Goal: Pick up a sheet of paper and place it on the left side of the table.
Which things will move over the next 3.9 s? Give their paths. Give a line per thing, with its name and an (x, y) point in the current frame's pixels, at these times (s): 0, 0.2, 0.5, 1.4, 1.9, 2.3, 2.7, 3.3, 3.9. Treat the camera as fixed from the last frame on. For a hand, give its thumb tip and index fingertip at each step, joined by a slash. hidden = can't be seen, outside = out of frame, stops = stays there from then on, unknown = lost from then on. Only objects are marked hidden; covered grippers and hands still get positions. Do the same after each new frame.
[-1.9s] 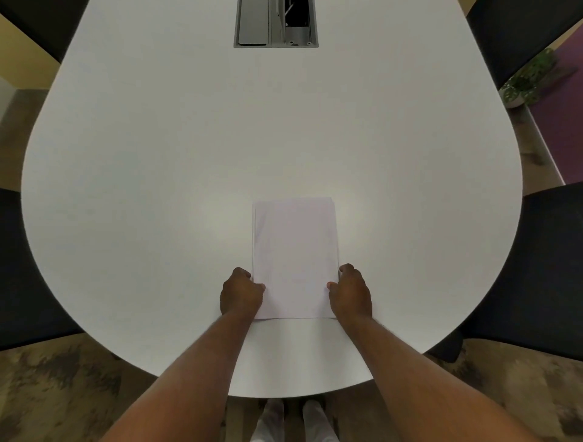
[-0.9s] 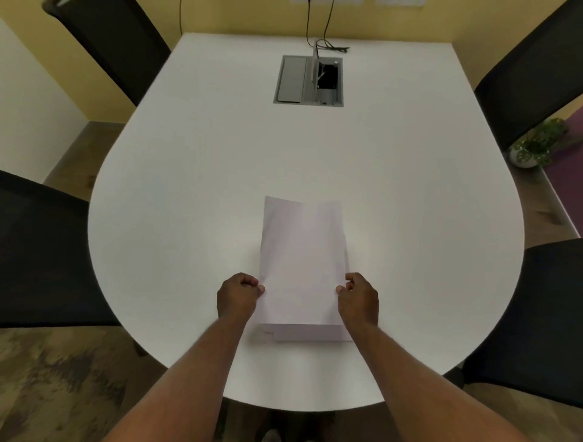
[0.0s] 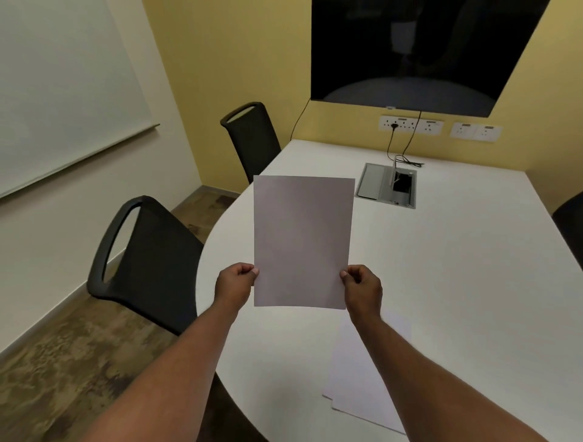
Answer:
white sheet of paper: (302, 242) (274, 229) (222, 207) (184, 146) (200, 125) (221, 114) (247, 108) (291, 122) (303, 160)
left hand: (253, 270)/(255, 272) (223, 255)/(227, 258) (174, 231)/(178, 233) (149, 161)/(149, 162) (171, 134)/(170, 134) (195, 114)/(194, 116) (224, 103)/(225, 105) (277, 111)/(275, 111) (298, 147)/(298, 148)
right hand: (342, 274)/(340, 273) (311, 259)/(308, 257) (257, 237)/(253, 234) (202, 169)/(200, 166) (206, 144)/(205, 142) (218, 131)/(217, 130) (238, 124)/(236, 124) (280, 132)/(277, 132) (291, 165)/(290, 166)

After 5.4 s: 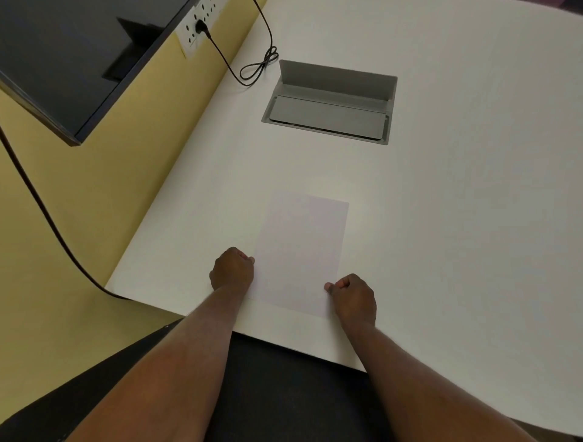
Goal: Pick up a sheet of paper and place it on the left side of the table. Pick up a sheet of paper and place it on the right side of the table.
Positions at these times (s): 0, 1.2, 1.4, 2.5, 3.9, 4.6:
left hand: (250, 258)/(246, 261) (502, 305)/(476, 250) outside outside outside outside
right hand: (330, 283)/(339, 292) outside outside outside outside outside

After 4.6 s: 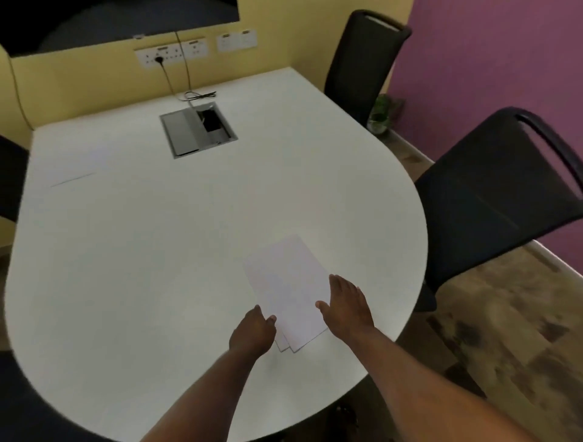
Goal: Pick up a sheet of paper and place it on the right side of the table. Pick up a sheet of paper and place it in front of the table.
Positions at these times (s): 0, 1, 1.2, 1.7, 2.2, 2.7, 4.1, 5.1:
white sheet of paper: (291, 290) (299, 294) (302, 294) (297, 267) (240, 264) (135, 307) (96, 292) (121, 310)
left hand: (272, 314)/(257, 306) (294, 319)/(273, 321) (290, 321)/(270, 317) (273, 307)/(259, 300) (196, 312)/(199, 310) (35, 375)/(48, 367) (20, 303)/(22, 306) (64, 308)/(69, 306)
right hand: (321, 299)/(335, 274) (341, 298)/(345, 287) (347, 297)/(345, 291) (343, 279)/(340, 280) (289, 283)/(288, 284) (180, 358)/(180, 369) (88, 336)/(85, 344) (117, 344)/(119, 350)

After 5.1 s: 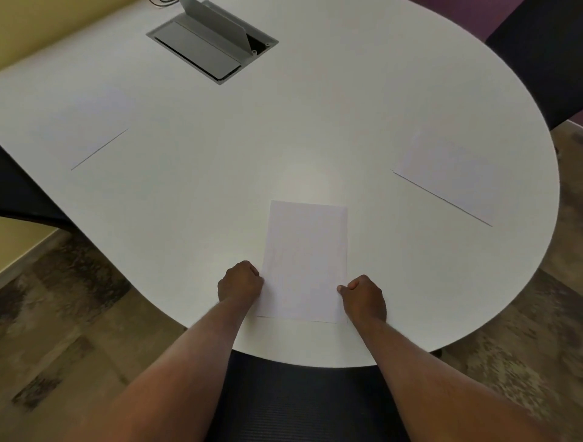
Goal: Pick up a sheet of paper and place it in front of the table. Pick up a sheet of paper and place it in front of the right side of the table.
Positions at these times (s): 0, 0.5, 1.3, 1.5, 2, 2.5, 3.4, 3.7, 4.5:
left hand: (257, 281)/(257, 278) (258, 280)/(257, 278) (352, 271)/(336, 236) (407, 265)/(387, 227) (551, 260)/(515, 225) (573, 226)/(533, 199) (505, 189)/(476, 192) (498, 191)/(477, 198) (482, 187)/(480, 185)
right hand: (342, 287)/(350, 291) (343, 286)/(354, 292) (413, 282)/(431, 245) (462, 274)/(480, 235) (582, 260)/outside outside (524, 152)/(509, 133) (500, 167)/(486, 153) (502, 162)/(490, 150)

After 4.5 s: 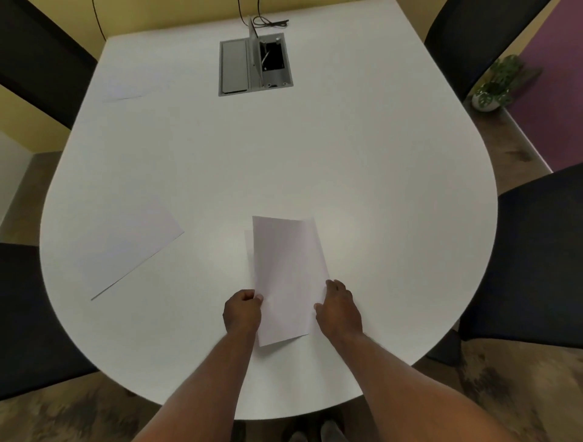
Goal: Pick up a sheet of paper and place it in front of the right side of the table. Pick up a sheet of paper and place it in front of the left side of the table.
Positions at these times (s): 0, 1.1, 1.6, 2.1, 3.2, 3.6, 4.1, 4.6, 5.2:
white sheet of paper: (287, 278) (350, 220) (465, 216) (523, 174) (438, 172) (413, 198) (403, 209) (403, 210) (408, 210)
left hand: (258, 298)/(260, 296) (310, 262)/(306, 259) (464, 277)/(453, 274) (522, 228)/(509, 230) (457, 204)/(458, 211) (429, 223)/(431, 230) (411, 231)/(413, 238) (412, 233)/(410, 242) (452, 220)/(428, 231)
right hand: (320, 301)/(330, 283) (431, 239)/(432, 245) outside outside (476, 144)/(484, 143) (439, 171)/(444, 171) (425, 184)/(429, 182) (423, 184)/(429, 181) (461, 181)/(447, 166)

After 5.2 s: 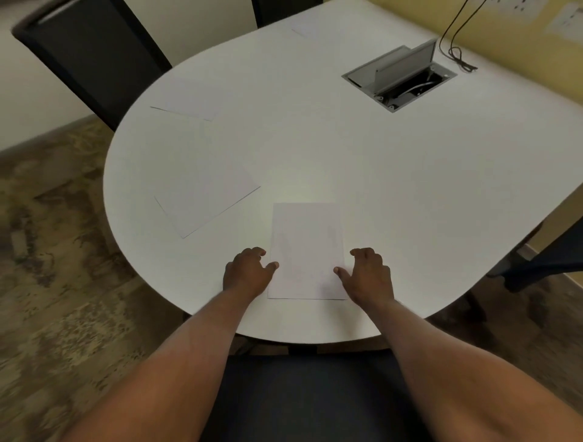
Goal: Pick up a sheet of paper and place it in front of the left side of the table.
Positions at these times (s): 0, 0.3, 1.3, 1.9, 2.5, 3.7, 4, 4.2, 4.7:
white sheet of paper: (206, 193) (206, 193) (206, 193) (206, 193) (206, 193) (202, 180) (205, 166) (197, 150) (216, 119)
left hand: (275, 262)/(262, 252) (262, 269)/(246, 247) (65, 248)/(66, 215) (97, 196)/(99, 174) (163, 177)/(167, 166) (178, 168)/(178, 163) (163, 145)/(160, 137) (152, 124)/(154, 118) (166, 96)/(167, 96)
right hand: (338, 267)/(354, 253) (330, 268)/(351, 239) (145, 252)/(189, 219) (157, 205)/(192, 189) (191, 193)/(220, 189) (207, 203)/(230, 209) (211, 187)/(232, 191) (204, 168)/(207, 169) (219, 136)/(217, 136)

